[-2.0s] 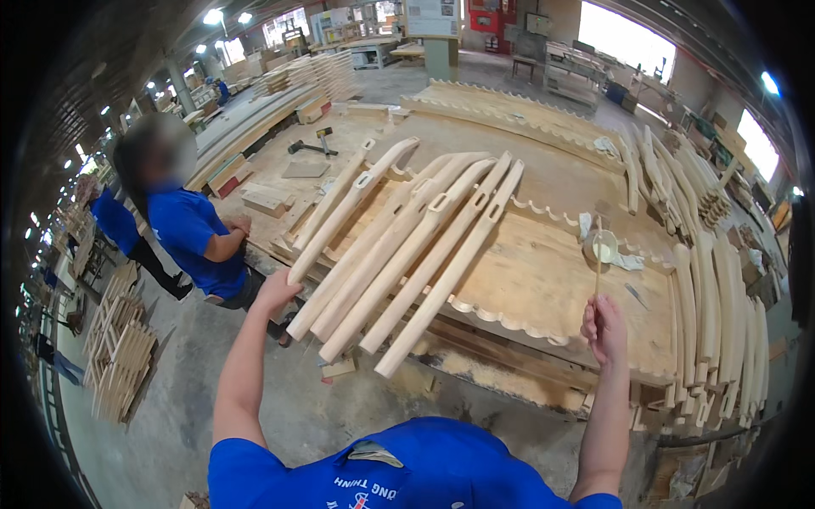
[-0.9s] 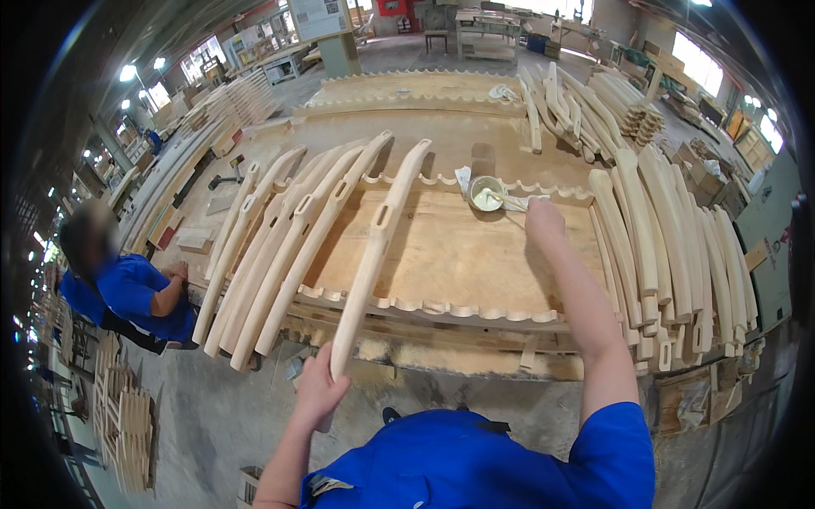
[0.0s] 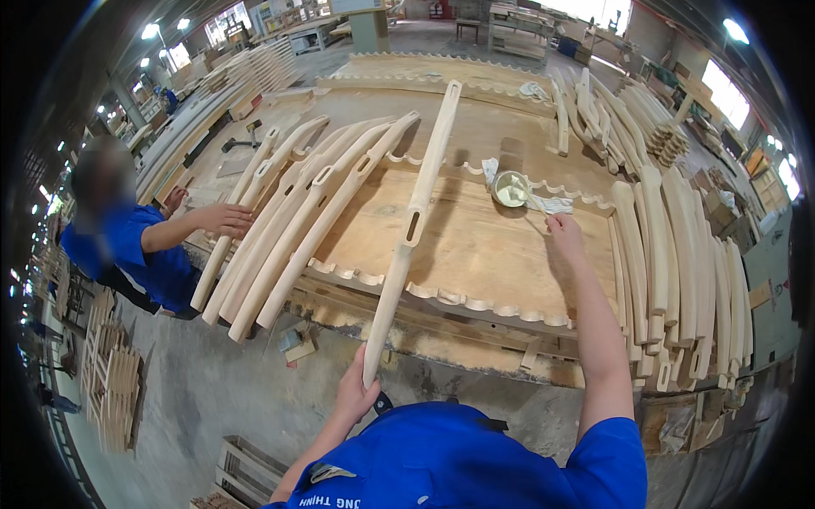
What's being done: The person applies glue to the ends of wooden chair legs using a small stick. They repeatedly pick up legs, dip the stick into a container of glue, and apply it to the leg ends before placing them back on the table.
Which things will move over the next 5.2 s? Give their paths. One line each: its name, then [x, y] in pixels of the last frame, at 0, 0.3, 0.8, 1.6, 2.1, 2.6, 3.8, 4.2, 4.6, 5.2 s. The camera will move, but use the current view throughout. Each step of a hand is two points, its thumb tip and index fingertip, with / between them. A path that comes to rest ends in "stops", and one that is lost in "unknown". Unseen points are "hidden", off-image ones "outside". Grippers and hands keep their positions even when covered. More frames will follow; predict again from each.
thin wooden glue stick: [532, 204] [527, 203] [450, 216] [450, 219] [447, 237] [439, 237] [442, 237] [442, 240] [445, 217] [444, 214]
long curved wooden chair leg: [411, 230] [406, 237] [403, 246] [405, 250] [401, 254] [401, 254] [400, 256] [401, 256] [404, 254] [397, 256]
left hand: [376, 382]/[361, 344] [367, 387]/[354, 347] [360, 389]/[352, 343] [362, 390]/[353, 343] stops
right hand: [548, 220]/[550, 219] [543, 219]/[544, 220] [483, 226]/[483, 236] [479, 231]/[480, 232] [477, 249]/[480, 250] [467, 245]/[469, 246] [472, 245]/[475, 246] [470, 250]/[475, 250] [475, 232]/[478, 232] [471, 229]/[475, 229]

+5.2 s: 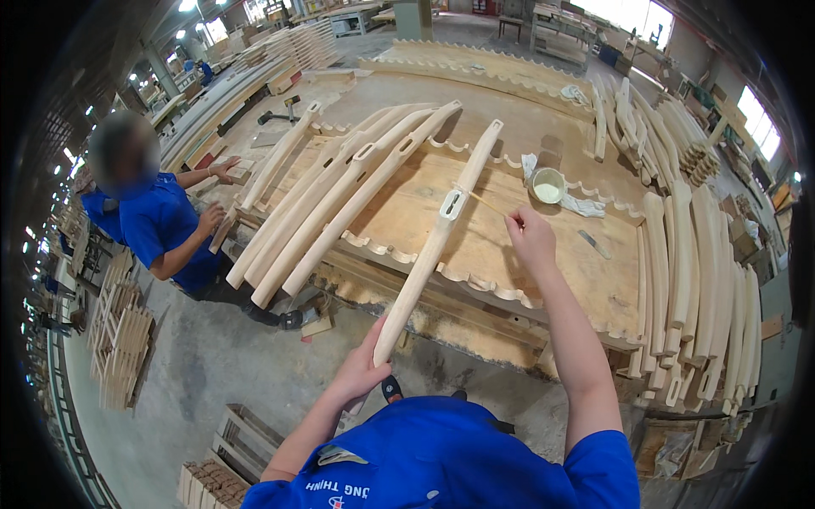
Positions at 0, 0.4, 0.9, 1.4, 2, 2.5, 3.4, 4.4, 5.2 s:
thin wooden glue stick: [484, 202] [487, 207] [509, 225] [546, 224] [574, 227] [566, 198] [568, 205] [525, 196] [451, 193]
long curved wooden chair leg: [438, 235] [438, 238] [409, 223] [241, 158] [271, 154] [268, 169] stops
long curved wooden chair leg: [367, 188] [367, 188] [367, 188] [367, 188] [367, 188] [385, 172] [425, 218] [410, 229] [411, 230]
left hand: [387, 367]/[384, 318] [387, 368]/[385, 318] [376, 361]/[372, 314] [233, 251]/[235, 215] [236, 235]/[232, 211] [320, 269]/[311, 246] [359, 352]/[352, 330] [361, 365]/[360, 343] [369, 367]/[364, 340]
right hand: [509, 221]/[513, 222] [514, 226]/[517, 227] [522, 241]/[518, 247] [551, 258]/[544, 263] [586, 248]/[588, 251] [584, 200]/[583, 202] [578, 224]/[582, 223] [547, 216]/[546, 219] [476, 202]/[483, 203]

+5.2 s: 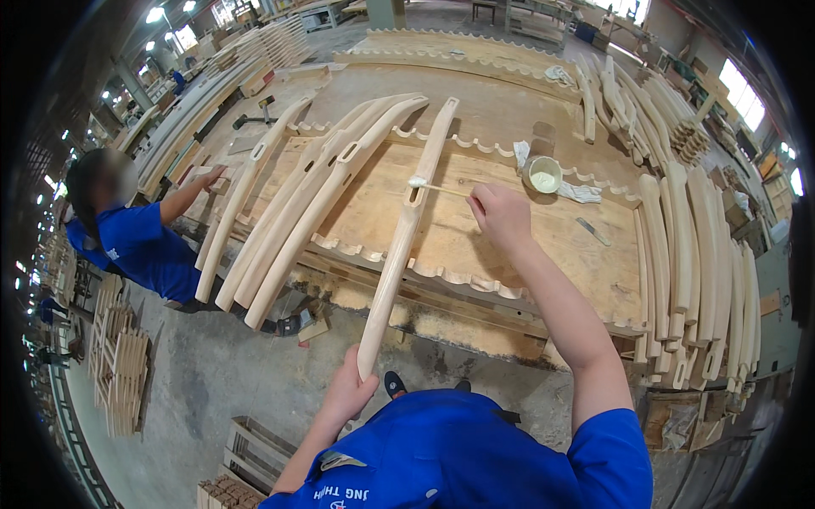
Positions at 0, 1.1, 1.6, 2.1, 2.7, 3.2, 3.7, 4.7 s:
thin wooden glue stick: [444, 190] [450, 193] [450, 200] [448, 185] [453, 191] [455, 194] [442, 213] [441, 224]
right hand: [472, 197]/[479, 198] [478, 207]/[485, 209] [480, 210]/[483, 213] [476, 197]/[481, 195] [480, 207]/[486, 206] [481, 210]/[487, 209] [475, 217]/[481, 215] [478, 226]/[476, 222]

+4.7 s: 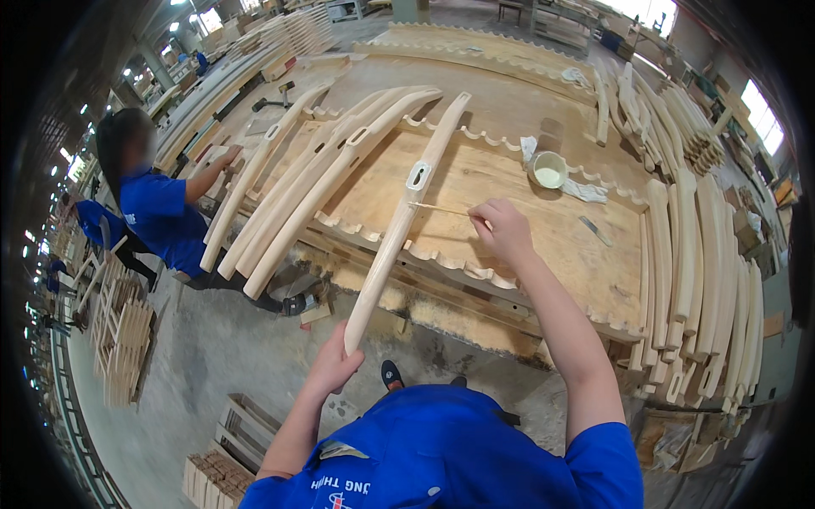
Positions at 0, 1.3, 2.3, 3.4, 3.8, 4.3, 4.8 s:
thin wooden glue stick: [442, 210] [583, 235] [595, 257] [659, 467] [679, 446] [634, 307] [550, 292]
long curved wooden chair leg: [404, 216] [276, 158] [281, 164] stops
short wooden chair leg: hidden [678, 239] [678, 239] [690, 244] [668, 225] [307, 330] [318, 336]
left hand: [361, 354]/[356, 325] [245, 239]/[246, 225] [220, 228]/[218, 222] [681, 277]/[668, 239] [624, 228]/[621, 239] [300, 405]/[282, 373] [298, 392]/[290, 362]
right hand: [478, 215]/[477, 211] [570, 268]/[571, 262] [576, 294]/[576, 287] [635, 479]/[634, 475] [654, 461]/[653, 458] [620, 339]/[615, 331] [544, 333]/[539, 327]

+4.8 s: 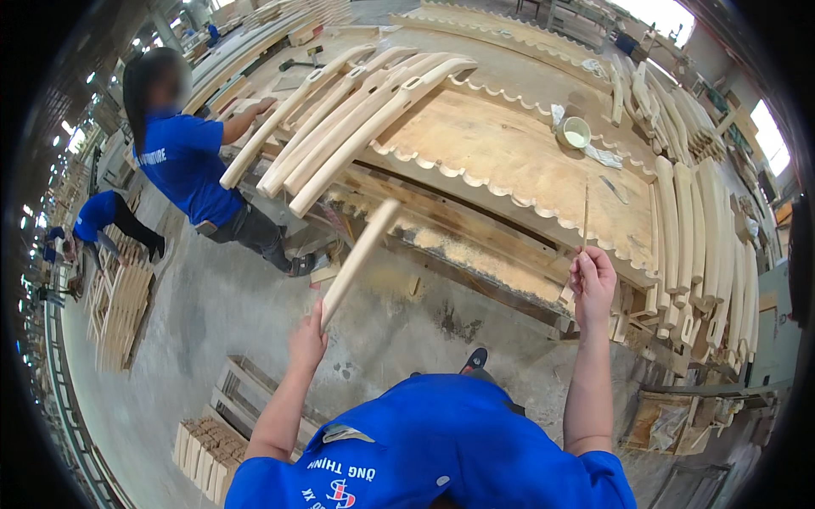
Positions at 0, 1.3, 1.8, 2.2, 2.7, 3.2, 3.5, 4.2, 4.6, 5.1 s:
thin wooden glue stick: [586, 216] [578, 147] [591, 150] [585, 150] [592, 150] [537, 150] [535, 151] [529, 159] [537, 148] [535, 156]
short wooden chair leg: [355, 265] [426, 238] [464, 217] [483, 215] [482, 222] stops
left hand: [320, 335]/[316, 300] [411, 345]/[391, 307] [429, 297]/[430, 272] [439, 294]/[446, 274] [446, 281]/[450, 286] [449, 281]/[452, 292] stops
right hand: [582, 252]/[576, 249] [596, 160]/[594, 164] [604, 160]/[604, 162] [599, 161]/[600, 162] [608, 158]/[607, 160] [563, 162]/[562, 167] [560, 164]/[562, 166] [554, 169]/[556, 171] [561, 162]/[564, 165] [559, 169]/[561, 171]

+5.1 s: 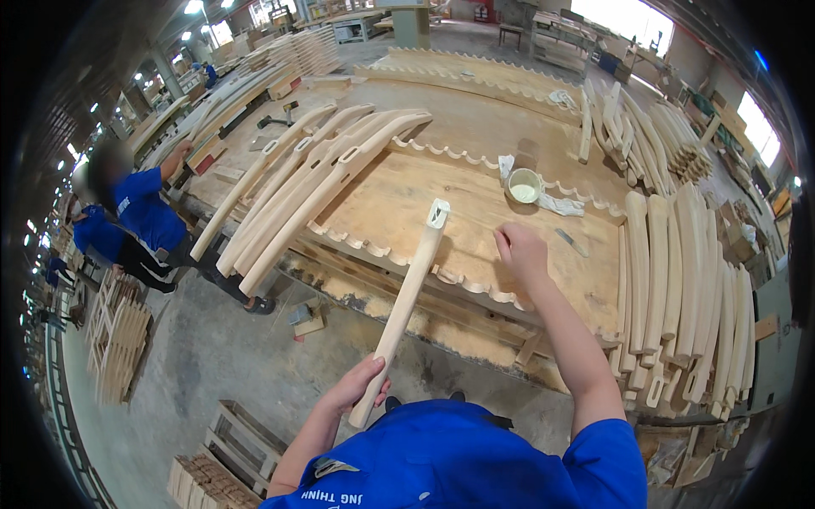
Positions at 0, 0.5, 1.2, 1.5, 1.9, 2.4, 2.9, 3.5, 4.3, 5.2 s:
thin wooden glue stick: [471, 223] [456, 232] [453, 229] [472, 189] [463, 169] [613, 272] [718, 347] [669, 402] [526, 339] [554, 267]
short wooden chair leg: [401, 312] [399, 313] [403, 311] [388, 271] [261, 154] [263, 163] [251, 175] stops
short wooden chair leg: hidden hidden hidden hidden hidden [659, 253] [691, 288] [661, 309] [302, 349] [306, 356]
left hand: [382, 357]/[390, 364] [383, 357]/[389, 365] [392, 368]/[394, 362] [374, 350]/[372, 321] [234, 209]/[236, 192] [253, 187]/[257, 171] [368, 179]/[376, 164] [666, 327]/[663, 325] [300, 391]/[290, 361] [290, 386]/[290, 357]
right hand: [498, 234]/[501, 235] [487, 238]/[492, 238] [485, 237]/[486, 240] [483, 201]/[487, 203] [471, 197]/[464, 204] [600, 311]/[587, 315] [685, 337]/[687, 359] [647, 389]/[649, 400] [520, 346]/[525, 352] [524, 292]/[530, 299]

